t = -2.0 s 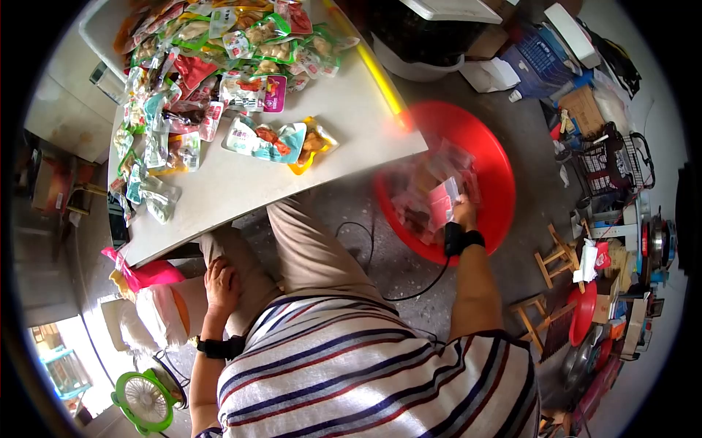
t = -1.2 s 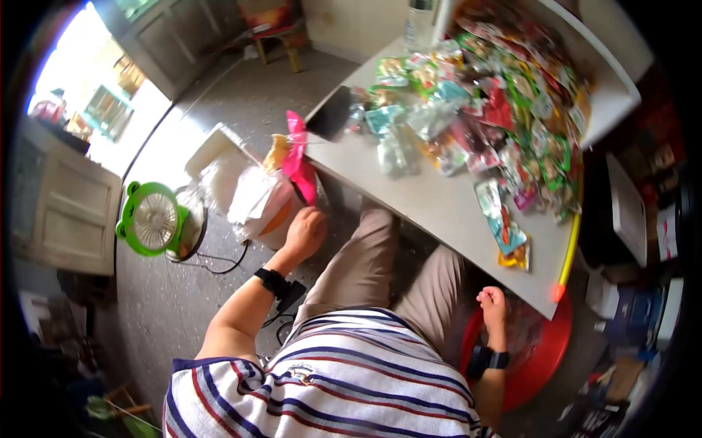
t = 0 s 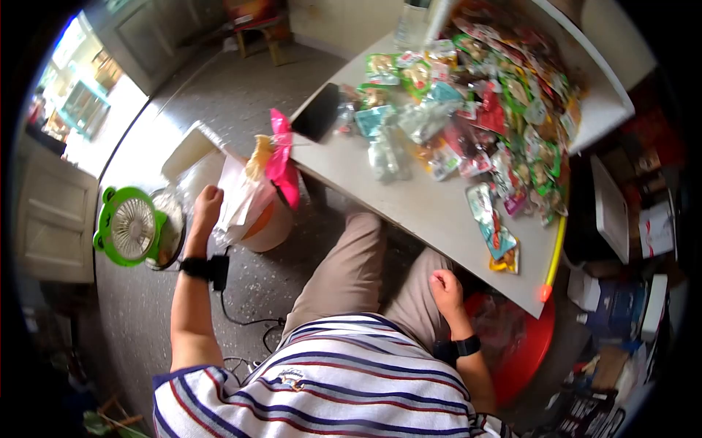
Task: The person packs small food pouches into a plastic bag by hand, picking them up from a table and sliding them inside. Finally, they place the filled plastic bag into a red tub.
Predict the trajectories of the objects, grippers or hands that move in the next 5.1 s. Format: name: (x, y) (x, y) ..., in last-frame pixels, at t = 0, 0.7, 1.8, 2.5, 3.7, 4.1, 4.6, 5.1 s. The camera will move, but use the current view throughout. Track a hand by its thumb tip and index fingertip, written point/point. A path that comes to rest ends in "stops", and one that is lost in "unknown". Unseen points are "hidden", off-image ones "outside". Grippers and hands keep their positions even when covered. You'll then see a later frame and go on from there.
clear plastic zip bag: (233, 197) (412, 259) (459, 222) (455, 213) (478, 214) (473, 222) (469, 225) (472, 219)
teal and white snack pouch: (490, 221) (490, 221) (490, 221) (494, 223) (476, 253) (469, 248) (466, 248) (467, 239)
left hand: (220, 191)/(219, 195) (367, 200)/(366, 210) (438, 223)/(433, 224) (441, 236)/(437, 232) (465, 247)/(467, 243) (468, 256)/(472, 251) (461, 261)/(471, 255) (457, 255)/(462, 249)
right hand: (434, 278)/(435, 274) (455, 257)/(453, 256) (465, 232)/(475, 220) (508, 232)/(513, 232) (495, 259)/(495, 247) (477, 250)/(477, 241) (478, 260)/(475, 254) (471, 253)/(468, 254)

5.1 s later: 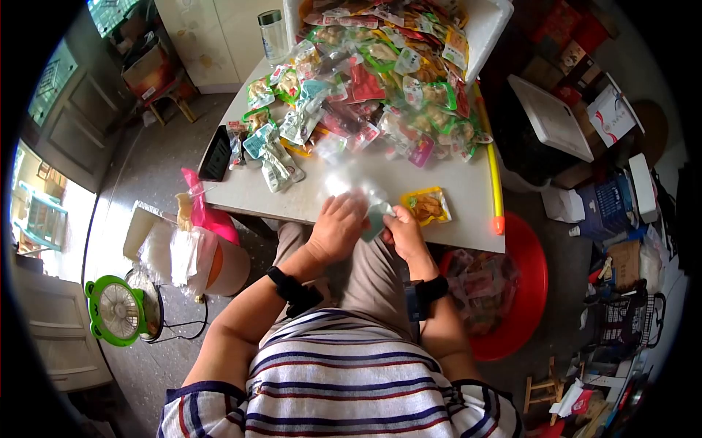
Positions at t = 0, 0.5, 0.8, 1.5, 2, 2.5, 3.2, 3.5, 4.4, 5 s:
teal and white snack pouch: (372, 208) (362, 203) (368, 202) (363, 194) (356, 193) (356, 193) (356, 193) (356, 193) (355, 194) (351, 187)
teal and white snack pouch: (274, 158) (274, 158) (274, 158) (274, 158) (274, 158) (268, 150) (265, 161) (272, 185) (373, 255) (417, 237)
left hand: (359, 226)/(361, 219) (346, 228)/(347, 224) (349, 233)/(351, 230) (355, 235)/(366, 223) (303, 192)/(295, 177) (292, 191)/(289, 174) (297, 204)/(286, 174) (279, 227)/(283, 206) (330, 216)/(336, 211) (367, 220)/(363, 217)
right hand: (381, 219)/(379, 221) (381, 219)/(382, 219) (394, 214)/(393, 209) (390, 210)/(391, 209) (398, 211)/(401, 205) (397, 217)/(399, 213) (390, 222)/(390, 219) (387, 223)/(387, 220) (409, 256)/(408, 246) (439, 250)/(437, 242)

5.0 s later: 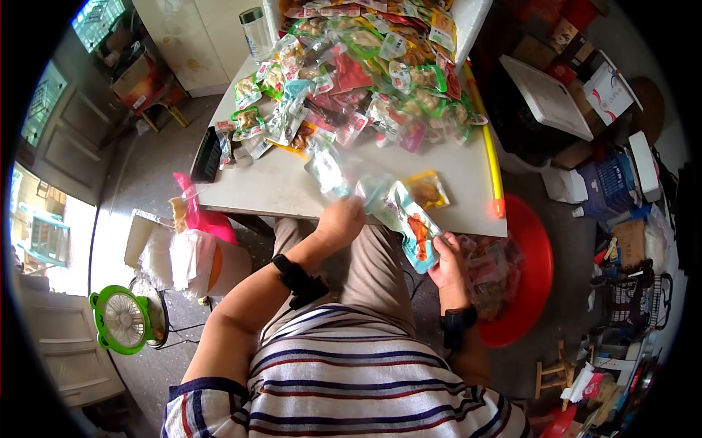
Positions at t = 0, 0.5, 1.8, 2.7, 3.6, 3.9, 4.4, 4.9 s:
clear plastic zip bag: (346, 181) (344, 184) (332, 188) (343, 209) (385, 280) (462, 281) (522, 285) (512, 298)
teal and white snack pouch: (410, 224) (376, 211) (335, 196) (340, 213) (417, 292) (495, 289) (525, 291) (516, 302)
left hand: (360, 211)/(356, 207) (363, 209)/(357, 208) (328, 201)/(330, 178) (319, 192)/(329, 179) (373, 268)/(380, 266) (350, 268)/(355, 258) (300, 265)/(301, 257) (299, 269)/(300, 261)
right hand: (436, 237)/(434, 229) (395, 204)/(389, 196) (385, 203)/(387, 196) (402, 196)/(405, 187) (397, 283)/(404, 279) (481, 286)/(479, 280) (533, 286)/(531, 285) (515, 309)/(516, 309)

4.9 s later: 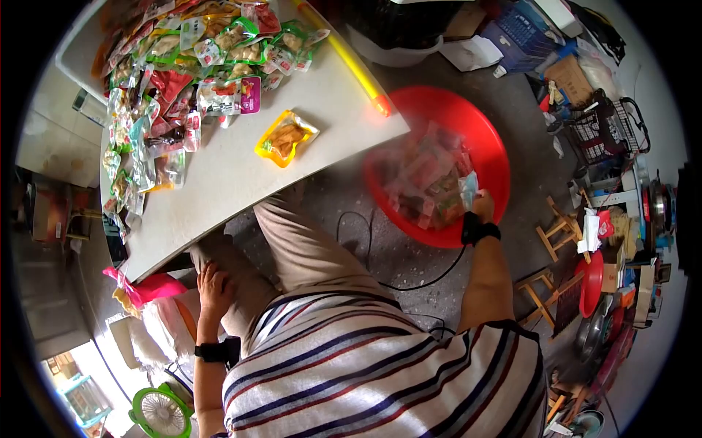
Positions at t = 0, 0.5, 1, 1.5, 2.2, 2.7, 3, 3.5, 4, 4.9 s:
clear plastic zip bag: hidden hidden hidden (159, 330) (143, 316) (167, 241) (157, 228) (162, 218) (170, 218) (173, 222)
yellow snack pouch: (286, 138) (286, 138) (286, 138) (286, 138) (286, 138) (286, 138) (286, 138) (286, 138) (285, 140) (223, 196)
left hand: (229, 284)/(225, 276) (201, 288)/(198, 283) (153, 335)/(148, 336) (155, 341)/(158, 342) (124, 337)/(127, 323) (136, 254)/(134, 254) (193, 236)/(182, 233) (190, 227)/(193, 229) (191, 227)/(192, 221) (193, 220)/(196, 220)
right hand: (474, 196)/(475, 195) (381, 201)/(381, 203) (268, 233)/(266, 229) (267, 235)/(266, 231) (188, 270)/(188, 240) (192, 205)/(192, 194) (185, 196)/(190, 184) (187, 188)/(189, 177) (308, 140)/(292, 120) (221, 188)/(229, 181)

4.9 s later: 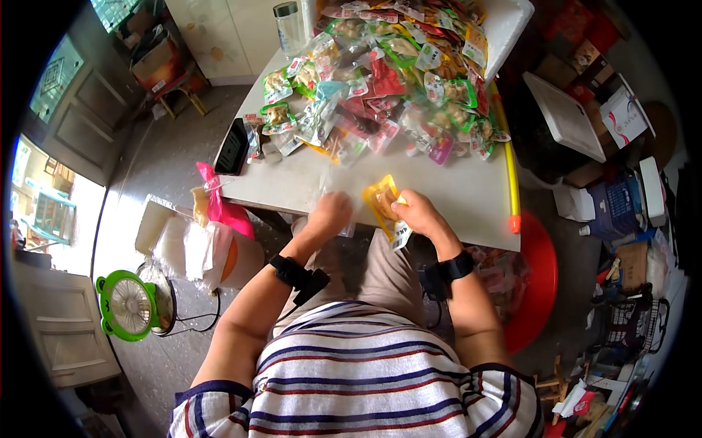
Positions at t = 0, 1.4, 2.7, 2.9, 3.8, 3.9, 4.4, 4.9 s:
clear plastic zip bag: (327, 192) (335, 197) (318, 193) (318, 191) (311, 183) (317, 181) (306, 176) (302, 186)
yellow snack pouch: (386, 208) (368, 212) (326, 192) (329, 193) (319, 180) (321, 178) (309, 171) (311, 183)
left hand: (348, 206)/(348, 206) (349, 215)/(347, 212) (303, 176)/(294, 165) (316, 195)/(310, 183) (343, 215)/(346, 207) (346, 216)/(348, 208) (336, 215)/(336, 208) (359, 160)/(349, 148)
right hand: (394, 203)/(401, 202) (373, 197)/(370, 193) (359, 195)/(364, 185) (360, 203)/(365, 195) (359, 192)/(352, 189) (354, 190)/(348, 187) (353, 184)/(348, 184) (383, 184)/(382, 179)

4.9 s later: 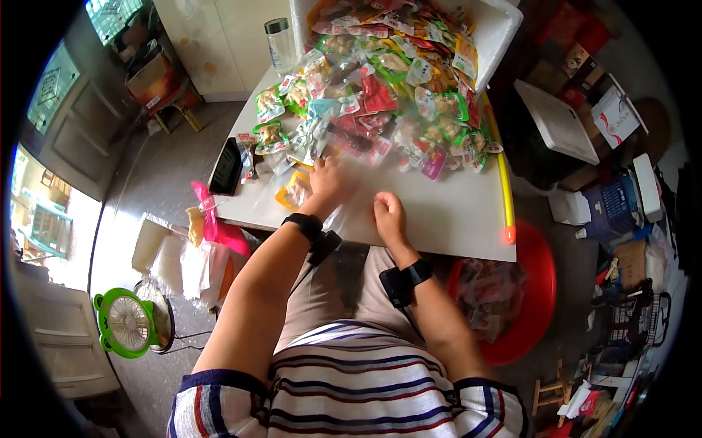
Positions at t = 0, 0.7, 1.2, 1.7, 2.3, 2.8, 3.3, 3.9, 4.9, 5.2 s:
clear plastic zip bag: (287, 195) (287, 195) (287, 195) (287, 195) (287, 195) (305, 204) (305, 204) (306, 208) stops
yellow snack pouch: (329, 160) (342, 162) (368, 202) (361, 213) (375, 245) (384, 231) (375, 225) (339, 213) (312, 220) (307, 218)
left hand: (352, 179)/(341, 167) (319, 149)/(321, 149) (337, 207)/(343, 200) (340, 212)/(352, 208) (375, 269)/(380, 259) (330, 235)/(326, 234) (333, 226)/(329, 230) (340, 233)/(335, 233) (344, 242)/(338, 245) (342, 241)/(338, 242)
right hand: (376, 202)/(376, 197) (389, 193)/(389, 191) (391, 212)/(381, 197) (388, 233)/(379, 220) (403, 241)/(390, 231) (402, 237)/(400, 221) (391, 229)/(389, 214) (356, 215)/(353, 207) (342, 236)/(340, 241) (333, 220)/(327, 227)

